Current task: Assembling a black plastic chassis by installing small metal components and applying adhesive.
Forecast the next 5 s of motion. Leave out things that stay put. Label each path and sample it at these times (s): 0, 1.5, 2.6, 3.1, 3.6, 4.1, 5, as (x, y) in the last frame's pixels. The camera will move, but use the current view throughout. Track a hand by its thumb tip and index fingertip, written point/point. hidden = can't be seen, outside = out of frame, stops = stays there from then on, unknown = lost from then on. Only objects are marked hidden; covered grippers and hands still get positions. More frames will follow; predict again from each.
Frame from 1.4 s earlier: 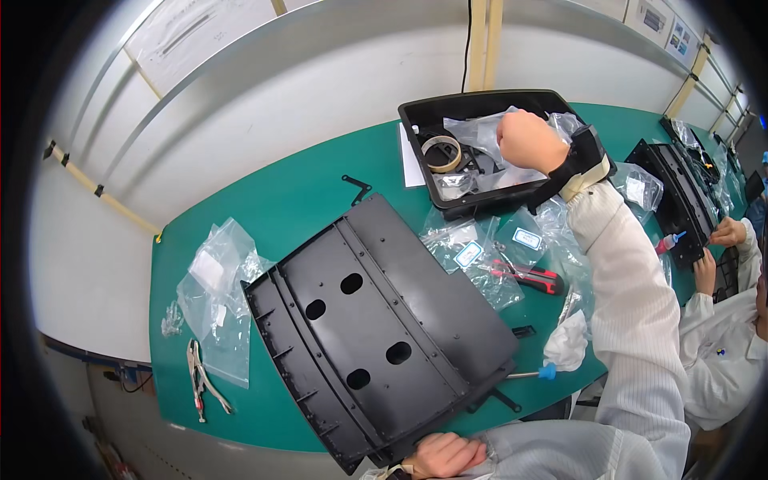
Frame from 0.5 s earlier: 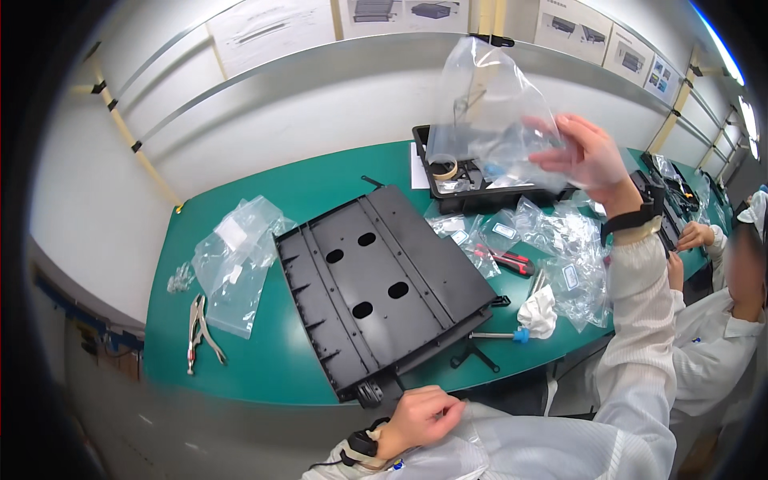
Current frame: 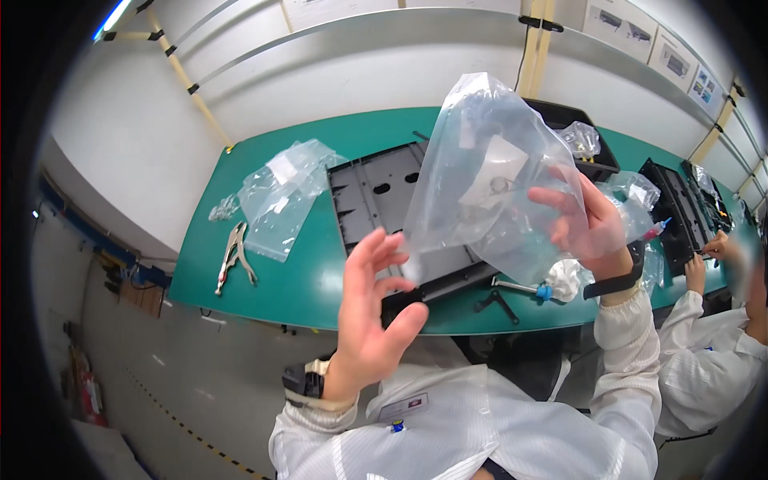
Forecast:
large clear plastic bag with white label: (494, 180) (455, 213) (545, 134) stops
metal torsion spring: (499, 185) (599, 248) (505, 332) (473, 354) (450, 365) (433, 328) (417, 306)
left hand: (420, 304)/(387, 235) (396, 251)/(405, 240) (479, 360)/(491, 342) (463, 360)/(471, 355) (438, 354)/(448, 371) (424, 348)/(437, 358) (399, 344)/(396, 323)
right hand: (578, 190)/(547, 170) (597, 264)/(593, 264) (560, 241)/(561, 229) (483, 362)/(481, 344) (475, 389)/(467, 372) (440, 355)/(443, 343) (403, 335)/(406, 320)

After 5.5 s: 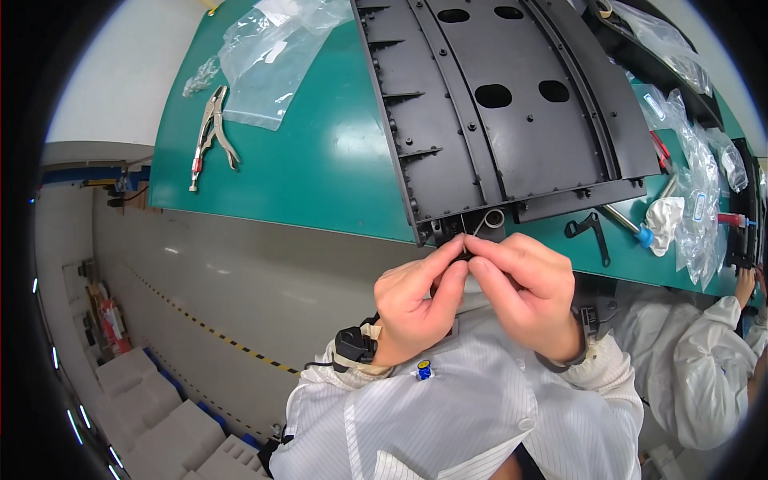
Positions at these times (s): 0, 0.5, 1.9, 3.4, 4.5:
black L-shaped lever bracket: (593, 222) (593, 222) (593, 222) (593, 222) (577, 235)
left hand: (458, 262)/(457, 236) (454, 255)/(455, 240) (477, 240)/(467, 233) (488, 277)/(488, 248) (476, 273)/(480, 242)
right hand: (477, 266)/(475, 240) (507, 247)/(506, 210) (554, 211)/(555, 207) (616, 230)/(617, 219) (593, 274)/(601, 259)

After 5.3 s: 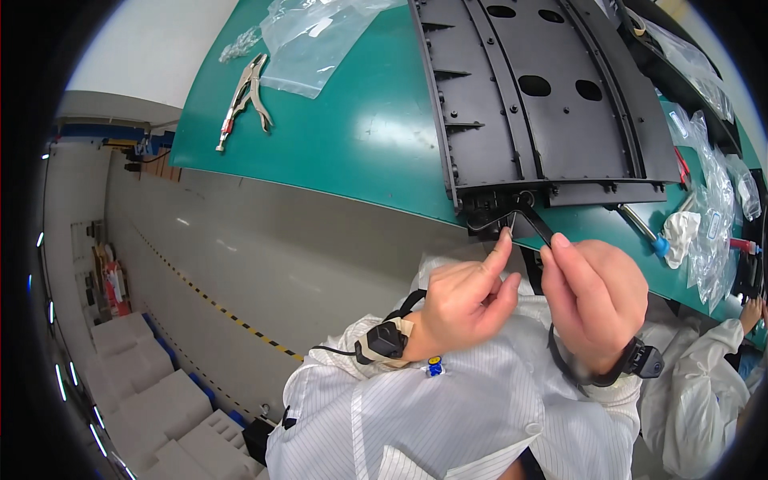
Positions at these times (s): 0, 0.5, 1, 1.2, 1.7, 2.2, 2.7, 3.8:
black L-shaped lever bracket: (523, 208) (521, 208) (530, 206) (531, 205) (524, 218) (521, 224) (523, 219) (508, 238)
left hand: (509, 276)/(510, 227) (509, 278)/(511, 227) (509, 277)/(512, 228) (508, 278)/(512, 229) (506, 283)/(513, 250) (510, 293)/(502, 287) (504, 284)/(512, 231) (508, 298)/(510, 260)
right hand: (553, 255)/(561, 236) (532, 257)/(536, 245) (535, 264)/(541, 248) (531, 270)/(536, 251) (502, 290)/(505, 257) (484, 295)/(492, 267) (490, 293)/(503, 265) (446, 285)/(450, 265)

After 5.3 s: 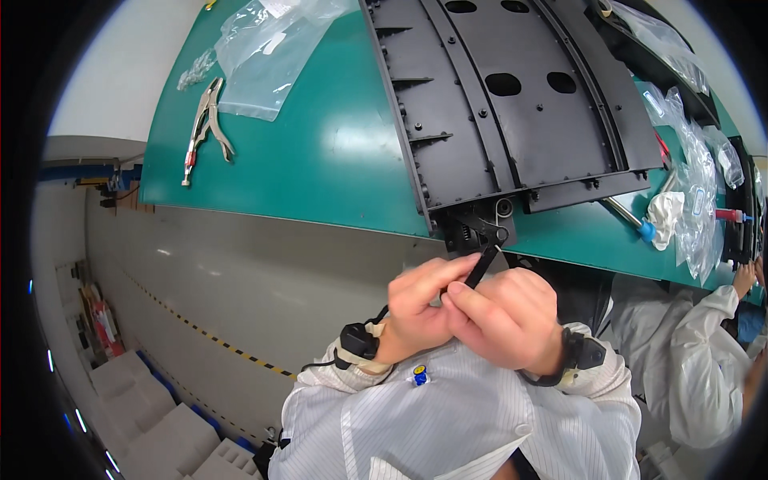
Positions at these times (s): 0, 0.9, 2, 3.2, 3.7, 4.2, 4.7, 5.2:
black L-shaped lever bracket: (496, 239) (491, 239) (493, 232) (499, 249) (502, 252) (502, 259) stops
left hand: (472, 285)/(478, 259) (475, 274)/(493, 276) (497, 265)/(498, 292) (506, 263)/(509, 293) (512, 267)/(511, 290) (508, 280)/(510, 321) (515, 272)/(506, 320) (516, 279)/(501, 316)
right hand: (460, 299)/(459, 290) (473, 309)/(493, 277) (535, 270)/(584, 192) (522, 228)/(562, 156) (524, 229)/(568, 154) (523, 226)/(567, 153) (519, 231)/(568, 153) (520, 232)/(565, 150)

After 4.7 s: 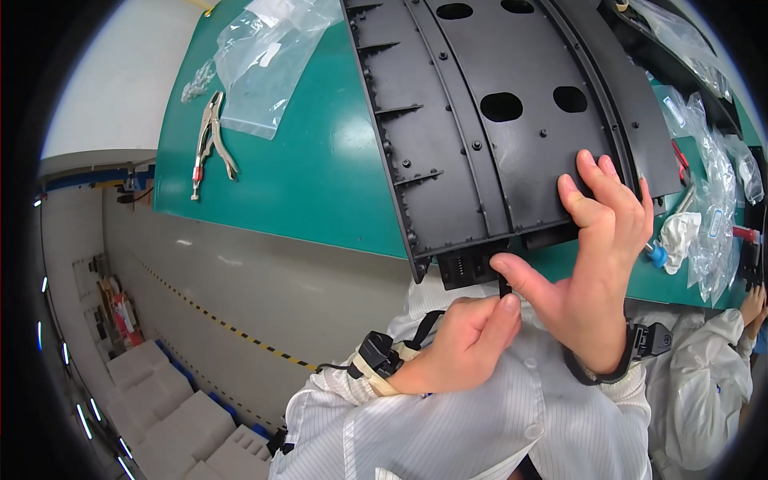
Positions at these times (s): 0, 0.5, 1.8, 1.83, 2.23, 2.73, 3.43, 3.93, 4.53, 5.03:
black L-shaped lever bracket: (504, 284) (501, 284) (501, 286) (503, 287) hidden hidden (458, 250) (491, 255) (483, 251) (465, 253)
black plastic chassis with four oval holes: (516, 110) (513, 109) (511, 110) (513, 109) (505, 96) (523, 86) (513, 85) stops
left hand: (509, 299)/(499, 343) (511, 304)/(496, 338) (510, 301)/(495, 341) (509, 300)/(496, 342) (467, 279)/(476, 333) (465, 265)/(473, 309) (463, 269)/(479, 287) (502, 292)/(471, 248) (467, 289)/(469, 234) (452, 288)/(446, 224)
right hand: (516, 257)/(570, 181) (517, 259)/(567, 178) (514, 260)/(568, 173) (513, 260)/(569, 173) (485, 247)/(544, 178) (493, 270)/(555, 210) (705, 268)/(721, 266) (697, 260)/(709, 256) (698, 261)/(718, 262) (703, 270)/(730, 258)

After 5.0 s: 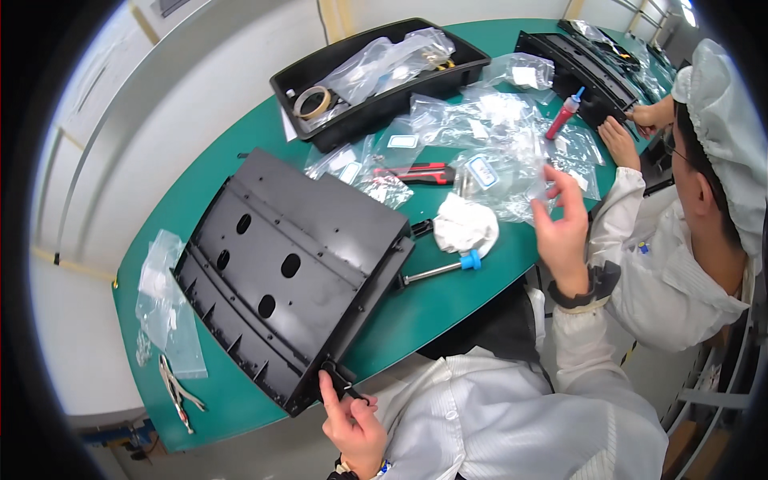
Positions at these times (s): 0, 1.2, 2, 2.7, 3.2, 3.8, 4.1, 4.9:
black L-shaped lever bracket: (342, 378) (329, 387) (334, 384) (335, 384) (335, 383) (336, 382) (335, 382) (340, 377)
small clear plastic parts bag: hidden (558, 150) (568, 145) (568, 149) (565, 146) (585, 119) (585, 124) (557, 145)
left hand: (352, 402)/(318, 371) (329, 400)/(300, 372) (334, 396)/(304, 368) (334, 394)/(306, 368) (336, 394)/(307, 367) (336, 394)/(309, 367) (336, 395)/(308, 366) (343, 394)/(313, 365)
right hand: (538, 205)/(547, 169) (593, 143)/(598, 142) (588, 144)/(592, 143) (583, 140)/(583, 147) (580, 144)/(573, 143) (600, 126)/(584, 127) (604, 131)/(592, 135) (570, 144)/(570, 144)

